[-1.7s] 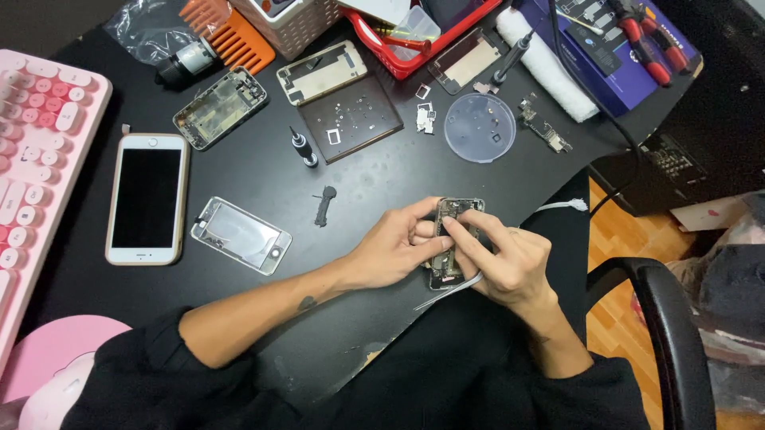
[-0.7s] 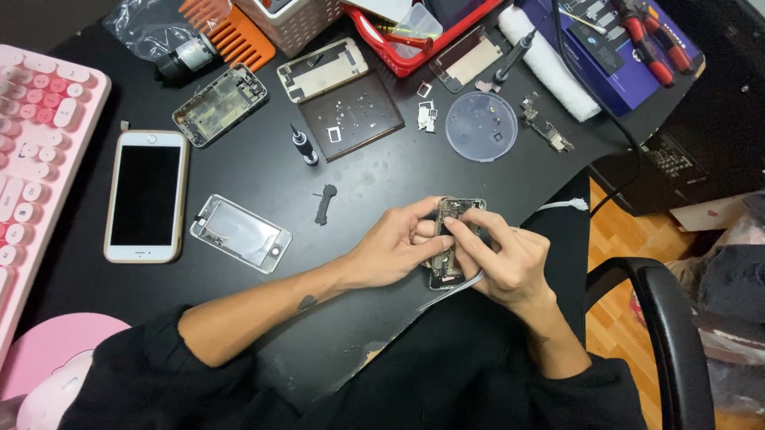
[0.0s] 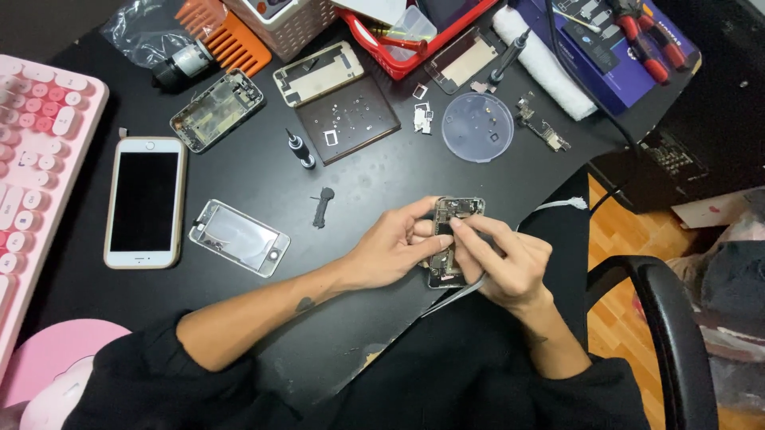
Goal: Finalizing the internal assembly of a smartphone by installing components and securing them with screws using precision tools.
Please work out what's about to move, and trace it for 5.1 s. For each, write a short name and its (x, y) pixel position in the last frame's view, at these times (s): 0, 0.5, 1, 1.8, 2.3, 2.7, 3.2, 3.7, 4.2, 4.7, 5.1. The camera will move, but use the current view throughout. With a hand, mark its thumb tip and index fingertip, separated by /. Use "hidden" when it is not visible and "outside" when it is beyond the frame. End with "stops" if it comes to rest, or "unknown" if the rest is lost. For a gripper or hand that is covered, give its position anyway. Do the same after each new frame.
open smartphone chassis with logic board: (455, 242) (455, 244) (455, 244) (456, 247) (456, 248) (456, 249) (448, 253) (445, 253) (444, 254) (441, 257) (441, 262)
metal tweezers: (470, 288) (469, 284) (466, 281) (501, 276) (492, 281) (480, 282) (463, 283) (459, 278) (459, 279) (494, 281) (491, 268)
left hand: (442, 243)/(457, 204) (442, 245)/(457, 207) (440, 246)/(455, 206) (453, 247)/(470, 205) (445, 248)/(463, 213) (445, 246)/(460, 209) (443, 220)/(451, 218) (436, 219)/(450, 214) (440, 216)/(450, 218) (440, 218)/(449, 222) (445, 226)/(448, 229)
right hand: (461, 230)/(455, 226) (460, 230)/(457, 221) (458, 231)/(453, 219) (481, 220)/(486, 202) (479, 219)/(472, 217) (466, 230)/(463, 223) (455, 243)/(447, 226) (455, 247)/(444, 225) (455, 252)/(441, 227) (470, 233)/(470, 216) (452, 234)/(457, 216)

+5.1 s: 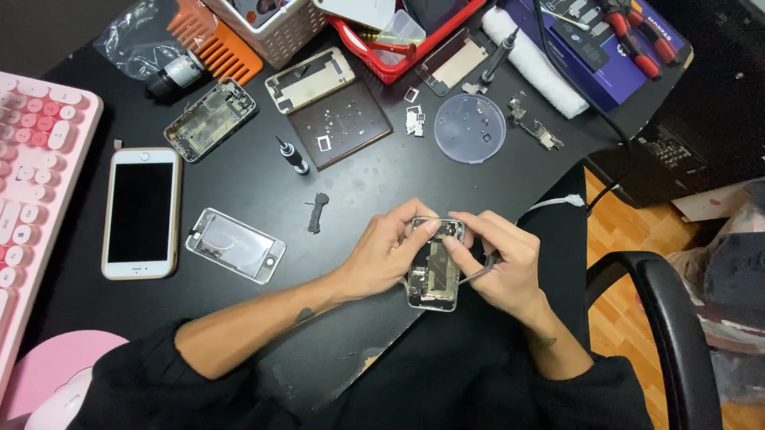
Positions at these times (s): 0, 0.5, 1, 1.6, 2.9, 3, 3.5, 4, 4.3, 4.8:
metal tweezers: (485, 269) (490, 266) (489, 273) (488, 266) (489, 260) (489, 259) (489, 252) (495, 243) (500, 239) (508, 237)
right hand: (446, 236)/(450, 218) (453, 231)/(453, 221) (451, 236)/(452, 224) (449, 234)/(448, 229) (452, 231)/(448, 221) (453, 232)/(448, 222) (455, 227)/(450, 224) (455, 228)/(452, 238) (450, 230)/(454, 243) (452, 235)/(458, 249)

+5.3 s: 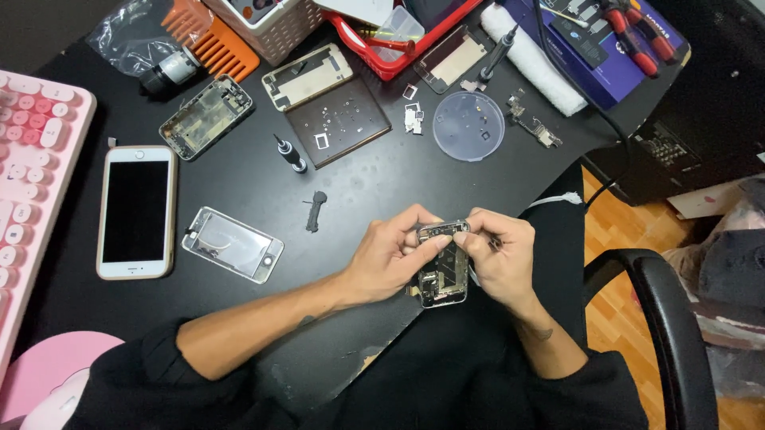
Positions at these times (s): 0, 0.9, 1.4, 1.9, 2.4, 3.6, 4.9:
open smartphone chassis with logic board: (443, 263) (443, 264) (444, 266) (443, 264) (443, 264) (423, 256) (430, 221)
metal tweezers: (494, 242) (495, 246) (500, 241) (499, 244) (498, 243) (491, 224) (493, 195)
left hand: (440, 241)/(446, 233) (440, 243)/(447, 235) (441, 244)/(446, 237) (440, 242)/(446, 234) (441, 241)/(447, 234) (440, 233)/(433, 204) (436, 251)/(435, 226)
right hand: (453, 230)/(459, 250) (452, 228)/(456, 243) (451, 234)/(461, 250) (455, 233)/(457, 244) (452, 231)/(457, 245) (454, 224)/(448, 230) (503, 200)/(486, 178)

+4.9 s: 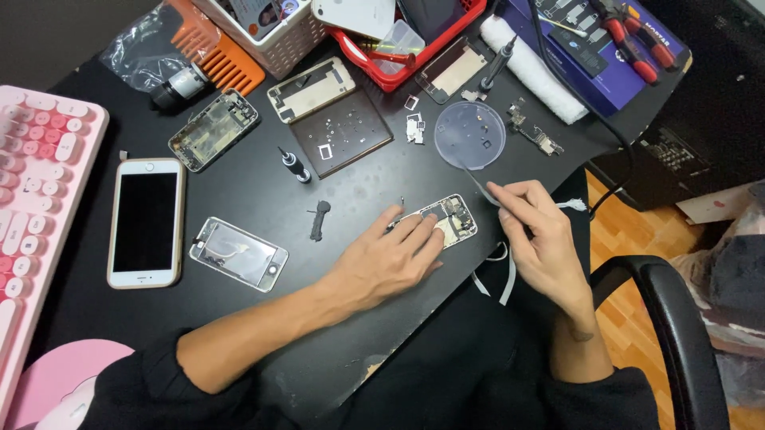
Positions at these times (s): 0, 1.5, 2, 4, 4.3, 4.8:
metal tweezers: (495, 201) (427, 175) stops
gray precision screwdriver: (498, 64) (498, 62) (499, 63) (537, 143) (521, 179) (495, 203)
left hand: (439, 256)/(438, 232) (432, 262)/(435, 245) (430, 261)/(436, 244) (450, 422)/(478, 408) (435, 247)/(442, 228) (437, 223)/(434, 212)
right hand: (505, 205)/(488, 184) (492, 71)/(511, 43) (490, 70)/(505, 80) (521, 139)/(524, 131) (508, 181)/(504, 172) (481, 209)/(475, 198)

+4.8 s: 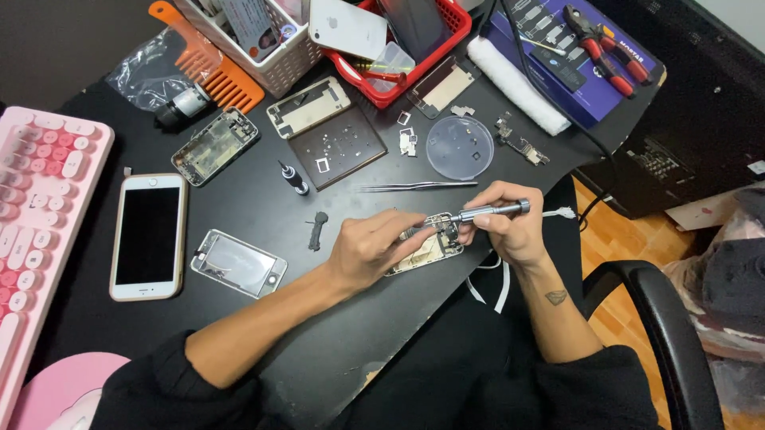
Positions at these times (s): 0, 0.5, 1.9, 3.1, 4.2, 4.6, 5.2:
gray precision screwdriver: (484, 211) (482, 214) (476, 209) (472, 203) (408, 230) (404, 231) (399, 234)
left hand: (430, 232)/(427, 220) (425, 231)/(431, 229) (424, 233)/(430, 233) (423, 229)/(420, 224) (379, 280)/(357, 252) stops
right hand: (472, 217)/(466, 208) (471, 218)/(465, 209) (468, 217)/(500, 170) (449, 216)/(507, 164) (395, 242)/(415, 206) (392, 241)/(407, 207) (393, 243)/(404, 215)

